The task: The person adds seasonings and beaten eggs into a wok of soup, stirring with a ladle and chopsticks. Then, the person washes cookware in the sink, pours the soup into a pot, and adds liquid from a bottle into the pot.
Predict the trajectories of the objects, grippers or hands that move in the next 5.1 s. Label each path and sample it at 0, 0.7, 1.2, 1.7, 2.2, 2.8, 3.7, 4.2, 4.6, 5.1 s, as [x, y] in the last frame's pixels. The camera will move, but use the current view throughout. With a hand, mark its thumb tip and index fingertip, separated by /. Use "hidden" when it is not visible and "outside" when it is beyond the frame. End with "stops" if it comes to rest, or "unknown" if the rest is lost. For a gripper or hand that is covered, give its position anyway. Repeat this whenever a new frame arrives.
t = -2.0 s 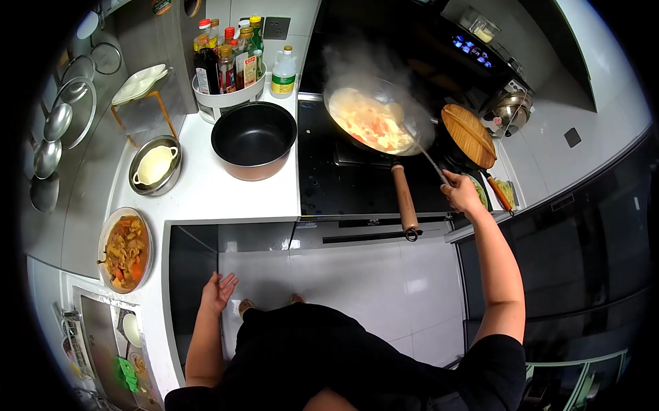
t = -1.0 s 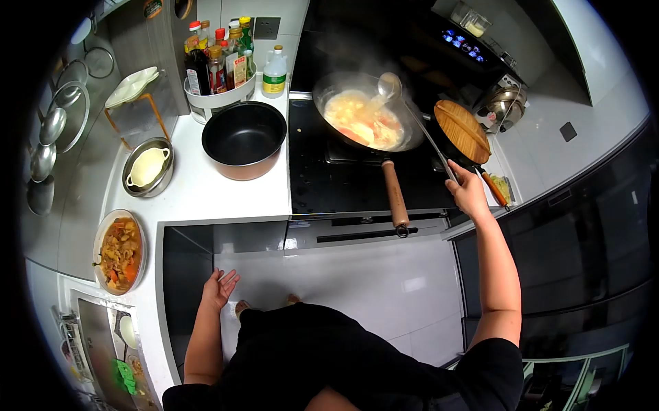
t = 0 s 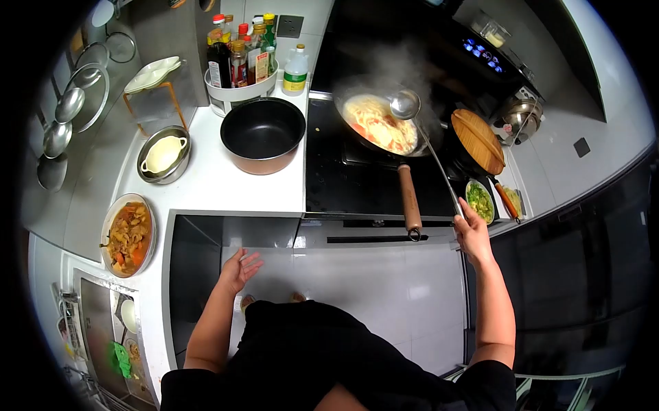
long steel ladle: [433, 155] [228, 151] [208, 164] [213, 163] stops
wok with wooden handle: [387, 117] [387, 117] [387, 117] [387, 117] [385, 120] [385, 118] [369, 119] [356, 107] [351, 102] [349, 99]
left hand: [239, 247]/[248, 251] [199, 229]/[213, 229] [170, 234]/[183, 234] [222, 199]/[216, 199] [413, 207]/[419, 210] [418, 214]/[418, 213] [412, 227]/[406, 219] [401, 232]/[391, 210] [389, 228]/[384, 211] [383, 228]/[382, 212]
right hand: [457, 217]/[460, 199] [275, 218]/[272, 203] [213, 202]/[217, 195] [262, 233]/[263, 225] [414, 185]/[399, 194] [396, 192]/[397, 189] [384, 205]/[383, 202] [368, 206]/[367, 198] [357, 204]/[356, 197] [350, 202]/[350, 194]

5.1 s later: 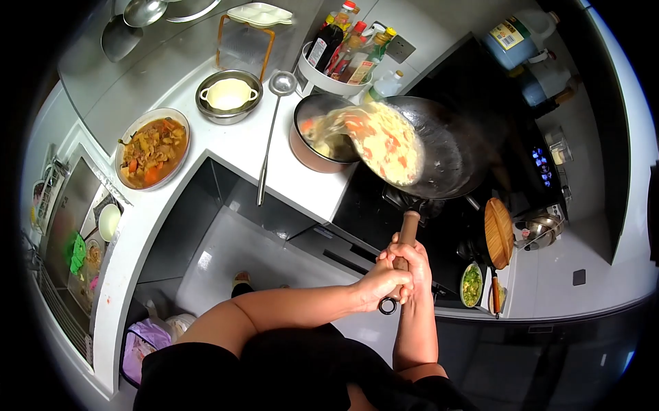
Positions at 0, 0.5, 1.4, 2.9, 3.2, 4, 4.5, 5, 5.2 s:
wok with wooden handle: [420, 147] [425, 144] [434, 126] [438, 166] [440, 178] [434, 173] stops
left hand: [411, 281]/[414, 267] [411, 280]/[415, 267] [398, 278]/[390, 277] [423, 282]/[426, 265] [432, 278]/[432, 267] [368, 224]/[366, 226] [282, 121]/[285, 124] [270, 108]/[271, 109] [271, 100]/[272, 102]
right hand: [394, 246]/[395, 239] [395, 245]/[397, 240] [383, 243]/[389, 240] [414, 250]/[412, 245] [425, 250]/[422, 247] [479, 227]/[475, 230] [407, 70]/[411, 72] [369, 34]/[368, 27] [360, 46]/[358, 42]

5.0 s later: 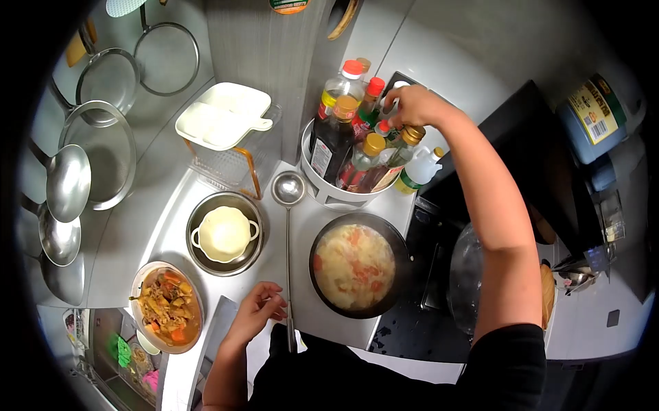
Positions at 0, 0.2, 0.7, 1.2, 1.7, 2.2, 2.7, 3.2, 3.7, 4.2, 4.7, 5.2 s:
large red-capped bottle with red and yellow label: [381, 144] [376, 135] [376, 114] [444, 146] [424, 308] [411, 338] [415, 330] [419, 333] [411, 327] [410, 321] [403, 310] [408, 312]
left hand: [277, 297]/[279, 290] [276, 289]/[278, 282] [313, 240]/[309, 221] [430, 209]/[388, 111] [383, 324]/[400, 261] [421, 311]/[429, 300] [441, 282]/[428, 269] [418, 302]/[426, 290] [411, 255]/[394, 244] [392, 260]/[386, 245] [385, 252]/[388, 239] [395, 262]/[397, 249]
right hand: [395, 125]/[391, 106] [384, 143]/[379, 130] [399, 97]/[399, 84] [487, 52]/[497, 49] [385, 325]/[440, 290] [393, 341]/[441, 318] [398, 334]/[445, 318] [402, 337]/[445, 322] [407, 344]/[439, 323] [411, 340]/[437, 318] [410, 331]/[431, 303] [399, 333]/[434, 307]

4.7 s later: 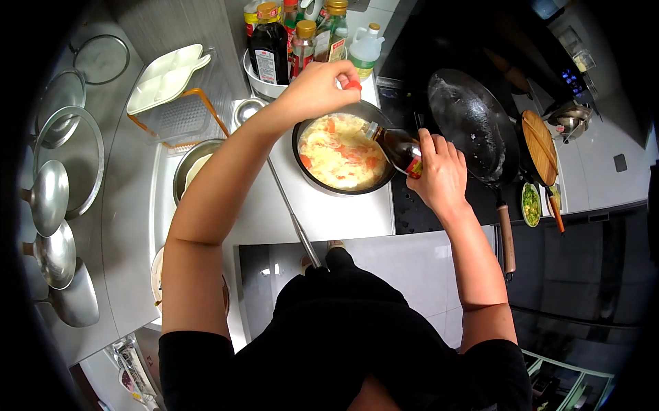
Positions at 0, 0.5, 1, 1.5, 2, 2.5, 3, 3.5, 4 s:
large red-capped bottle with red and yellow label: [402, 150] [409, 153] [411, 140] [408, 126] [410, 123] [406, 118] [406, 68] [357, 34] outside
left hand: [353, 93]/[351, 84] [366, 98]/[364, 89] [400, 94]/[396, 84] [398, 77]/[393, 63] [392, 74]/[393, 58] [392, 76]/[409, 70] [382, 27]/outside [368, 87]/[328, 39] [333, 33]/[271, 10]
right hand: [421, 175]/[425, 132] [411, 181]/[431, 140] [400, 168]/[432, 127] [392, 162]/[423, 113] [393, 161]/[428, 107] [390, 157]/[418, 104] [389, 100]/[417, 56] outside outside

